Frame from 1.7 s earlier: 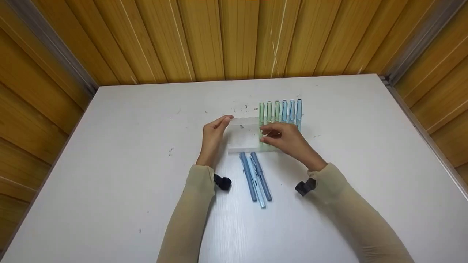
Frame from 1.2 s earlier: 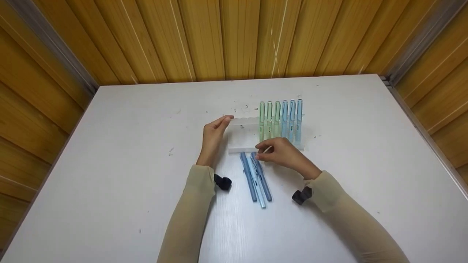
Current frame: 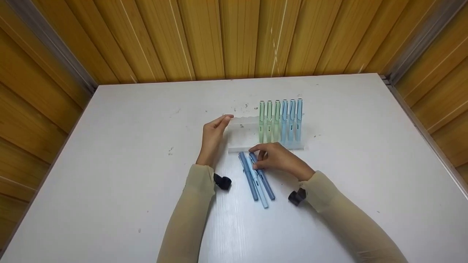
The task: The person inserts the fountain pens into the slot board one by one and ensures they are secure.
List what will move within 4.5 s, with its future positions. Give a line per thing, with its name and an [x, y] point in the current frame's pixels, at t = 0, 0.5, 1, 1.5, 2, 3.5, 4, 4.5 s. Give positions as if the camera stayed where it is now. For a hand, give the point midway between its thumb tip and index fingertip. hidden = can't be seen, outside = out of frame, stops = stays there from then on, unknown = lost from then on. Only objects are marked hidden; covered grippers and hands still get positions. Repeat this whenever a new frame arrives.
dark blue fountain pen: [263, 176] [268, 176] [271, 177] [270, 175] [267, 165] [259, 129] [259, 123] [258, 124]
right hand: [255, 162] [257, 165] [258, 166] [259, 161] [259, 149] [263, 114] stops

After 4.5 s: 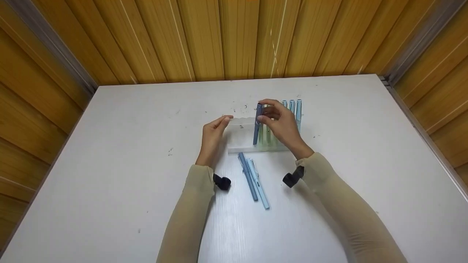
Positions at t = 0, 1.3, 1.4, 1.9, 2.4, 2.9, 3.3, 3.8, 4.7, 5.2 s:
right hand: [263, 113] [259, 114] [259, 114] [258, 113] [257, 111] [256, 111] [258, 118] [256, 139] [254, 165] [246, 162]

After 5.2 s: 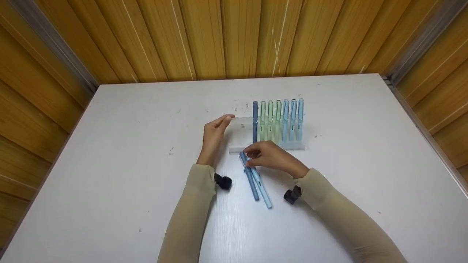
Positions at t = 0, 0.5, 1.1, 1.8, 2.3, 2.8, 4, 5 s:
dark blue fountain pen: [250, 176] [251, 176] [255, 178] [253, 170] [251, 165] [250, 151] [251, 124] [250, 125]
right hand: [247, 162] [240, 163] [243, 165] [243, 155] [245, 149] [248, 134] [257, 110] [255, 114]

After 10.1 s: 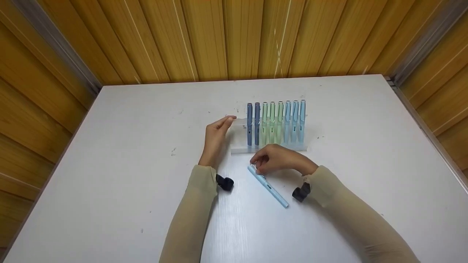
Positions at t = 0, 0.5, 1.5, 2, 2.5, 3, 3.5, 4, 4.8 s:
light blue fountain pen: [268, 186] [268, 186] [266, 187] [265, 183] [263, 174] [261, 158] [255, 145] [251, 132] [247, 126]
right hand: [259, 171] [255, 174] [250, 178] [250, 174] [248, 162] [251, 143] [252, 127] [255, 115] [253, 112]

